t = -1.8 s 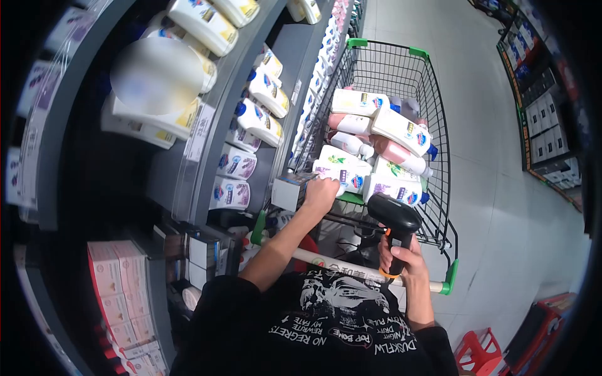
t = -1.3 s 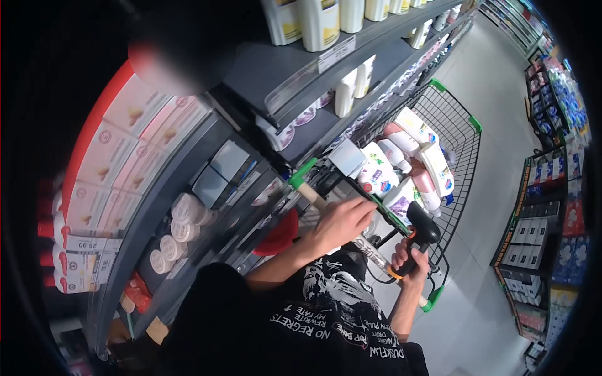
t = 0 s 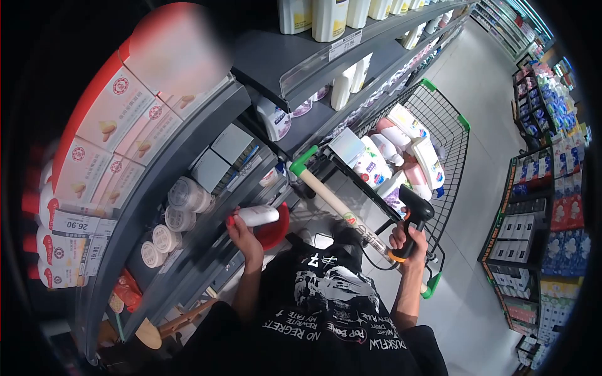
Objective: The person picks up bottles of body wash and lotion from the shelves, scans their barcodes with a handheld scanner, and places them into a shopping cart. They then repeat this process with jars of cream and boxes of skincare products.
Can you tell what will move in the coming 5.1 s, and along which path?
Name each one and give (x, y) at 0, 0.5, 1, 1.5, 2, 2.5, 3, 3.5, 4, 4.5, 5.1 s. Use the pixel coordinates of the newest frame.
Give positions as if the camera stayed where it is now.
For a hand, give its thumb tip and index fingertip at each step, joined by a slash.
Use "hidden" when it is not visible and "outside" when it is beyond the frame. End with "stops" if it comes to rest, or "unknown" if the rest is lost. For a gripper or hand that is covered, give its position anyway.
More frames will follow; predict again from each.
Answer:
black handheld barcode scanner: (415, 212) (367, 239) (383, 242) (424, 225) (426, 225) (422, 220) (423, 217) (360, 199) (374, 193) stops
white lotion bottle with red cap: (255, 216) (288, 217) (338, 199) (398, 157) (393, 164) (371, 154) hidden hidden hidden hidden hidden
white lotion bottle with red cap: hidden hidden hidden hidden hidden hidden hidden (51, 276) (51, 276) (42, 265) (54, 306)
left hand: (233, 217)/(237, 212) (260, 190)/(280, 191) (324, 167)/(337, 174) (401, 140)/(399, 142) (402, 166)/(402, 154) (376, 161)/(373, 155) (378, 181)/(380, 174) (228, 210)/(225, 206) (113, 273)/(113, 281) unknown
right hand: (412, 229)/(404, 210) (374, 265)/(364, 249) (388, 268)/(376, 248) (427, 249)/(415, 228) (426, 250)/(419, 226) (423, 246)/(414, 224) (422, 237)/(413, 219) (364, 221)/(350, 202) (377, 213)/(364, 195) stops

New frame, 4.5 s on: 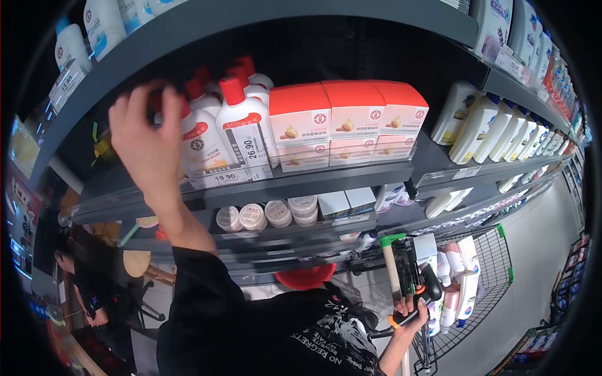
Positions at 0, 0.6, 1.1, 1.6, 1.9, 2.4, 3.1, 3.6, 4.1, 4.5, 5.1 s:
black handheld barcode scanner: (429, 289) (428, 288) (426, 305) (427, 325) (452, 336) (456, 335) (451, 326) (426, 289) (425, 308) (424, 313) (400, 327)
white lotion bottle with red cap: (165, 136) (125, 166) (370, 255) (423, 270) (455, 274) (431, 279) (425, 291) stops
white lotion bottle with red cap: (200, 141) (200, 141) (200, 141) (200, 141) (200, 141) (200, 141) (200, 141) (200, 141) (185, 121) (134, 193) (385, 272)
left hand: (167, 92)/(159, 85) (90, 162)/(101, 159) (391, 213)/(384, 230) (453, 255)/(444, 260) (469, 273)/(468, 271) (432, 300)/(435, 291) (405, 255)/(410, 247) (127, 149)/(125, 142) (179, 82)/(166, 104) (70, 236)/(86, 193) (418, 236)/(412, 254)
right hand: (421, 301)/(420, 286) (421, 302)/(421, 286) (416, 320)/(417, 302) (411, 344)/(416, 326) (443, 344)/(444, 332) (448, 341)/(450, 331) (441, 335)/(443, 324) (416, 307)/(416, 286) (414, 327)/(416, 306) (414, 331)/(413, 312) (392, 354)/(396, 325)

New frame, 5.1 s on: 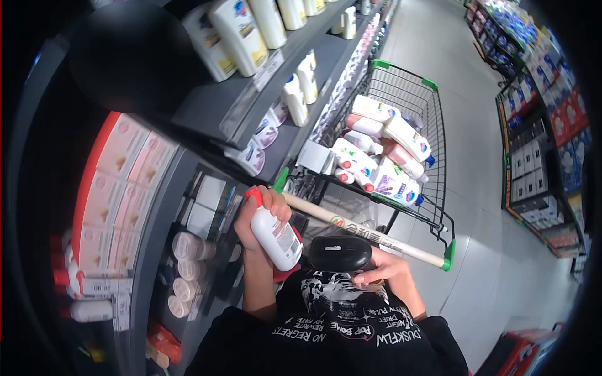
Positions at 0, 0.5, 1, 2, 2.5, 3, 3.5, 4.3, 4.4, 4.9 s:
black handheld barcode scanner: (340, 255) (422, 199) (415, 198) (385, 201) (392, 205) (394, 205) (390, 206) (413, 220) (425, 216) (437, 211)
white lotion bottle with red cap: (275, 233) (363, 153) (357, 165) hidden hidden hidden hidden (367, 167) stops
pink skincare box with red top: (93, 229) (93, 229) (93, 229) (93, 229) (91, 227) (84, 235) (202, 278) (328, 187) (331, 180) (390, 163)
left hand: (250, 194)/(265, 208) (373, 151)/(369, 135) (368, 173)/(369, 169) (87, 289)/(62, 280) (101, 255)/(61, 206) (96, 269)/(59, 229) (199, 310)/(159, 252) (330, 176)/(326, 168) (334, 171)/(324, 154) (402, 171)/(394, 150)
right hand: (357, 281)/(337, 254) (424, 223)/(409, 207) (416, 219)/(403, 203) (390, 220)/(375, 206) (393, 224)/(379, 206) (395, 226)/(382, 208) (392, 228)/(377, 209) (411, 246)/(403, 228) (423, 238)/(413, 220) (435, 231)/(424, 211)

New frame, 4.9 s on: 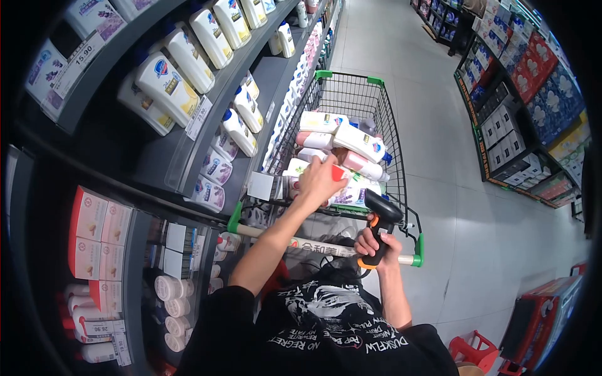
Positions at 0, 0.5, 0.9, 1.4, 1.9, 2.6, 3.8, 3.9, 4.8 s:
black handheld barcode scanner: (382, 215) (388, 215) (366, 208) (315, 212) (314, 216) (344, 238) (402, 213) stops
pink skincare box with red top: (334, 176) (348, 196) stops
pink skincare box with red top: (84, 255) (84, 255) (84, 255) (80, 253) (98, 280) (287, 218) (358, 199) stops
left hand: (345, 182)/(334, 163) (348, 187)/(337, 180) (177, 237)/(172, 238) (78, 261)/(53, 252) (83, 317)/(68, 282) (261, 210)/(274, 205) (344, 214)/(342, 204) (323, 224)/(320, 217) (302, 233)/(299, 236)
right hand: (383, 236)/(369, 218) (388, 236)/(376, 218) (373, 227)/(358, 210) (323, 232)/(307, 220) (322, 235)/(305, 221) (340, 270)/(334, 249) (405, 231)/(397, 214) (406, 230)/(397, 213) (395, 219)/(397, 224)

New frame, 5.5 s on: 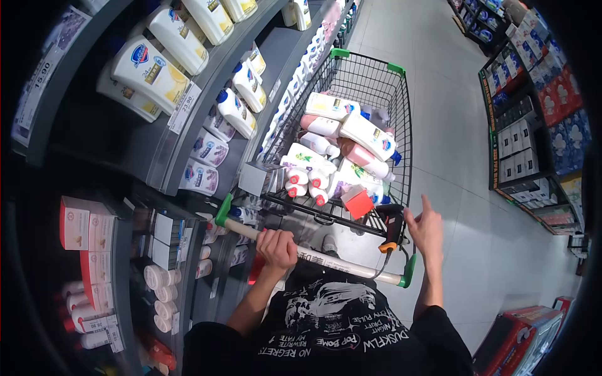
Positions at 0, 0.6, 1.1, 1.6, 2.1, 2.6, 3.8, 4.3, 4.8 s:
pink skincare box with red top: (357, 201) (351, 201) (355, 201) (310, 226) (296, 228) (195, 271) (73, 263) stops
left hand: (290, 240)/(289, 239) (289, 240)/(289, 240) (289, 240)/(289, 242) (314, 247)/(284, 212) (304, 245)/(274, 205) (213, 294)/(174, 265) (80, 275)/(60, 258) (300, 221)/(301, 219) (308, 228)/(302, 221)
right hand: (407, 212)/(423, 197) (343, 214)/(352, 181) (339, 199)/(353, 176) (308, 218)/(303, 208) (309, 247)/(295, 204) (309, 242)/(291, 213) (306, 237)/(293, 222) (326, 213)/(318, 196) (351, 198)/(354, 181)

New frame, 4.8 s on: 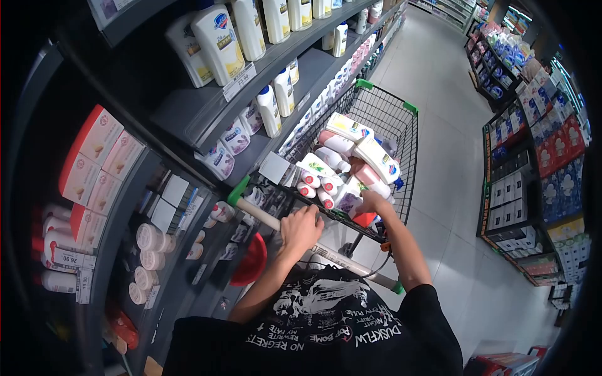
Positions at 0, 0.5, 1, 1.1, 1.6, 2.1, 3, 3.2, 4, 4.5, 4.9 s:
pink skincare box with red top: (365, 215) (365, 207) (318, 210) (313, 218) (304, 220) (194, 218) (49, 221) (48, 219) (46, 222) hidden hidden
left hand: (319, 220)/(315, 214) (318, 220)/(314, 213) (325, 231)/(300, 188) (319, 233)/(300, 191) (311, 233)/(300, 199) (207, 229)/(173, 217) (62, 232)/(50, 259) (60, 230)/(47, 251) (66, 194)/(46, 191) (101, 150)/(89, 112) (100, 159)/(89, 115)
right hand: (357, 208)/(361, 195) (358, 200)/(368, 193) (323, 186)/(317, 199) (312, 188)/(307, 204) (302, 205)/(302, 200) (299, 211)/(304, 201) (307, 213)/(307, 203) stops

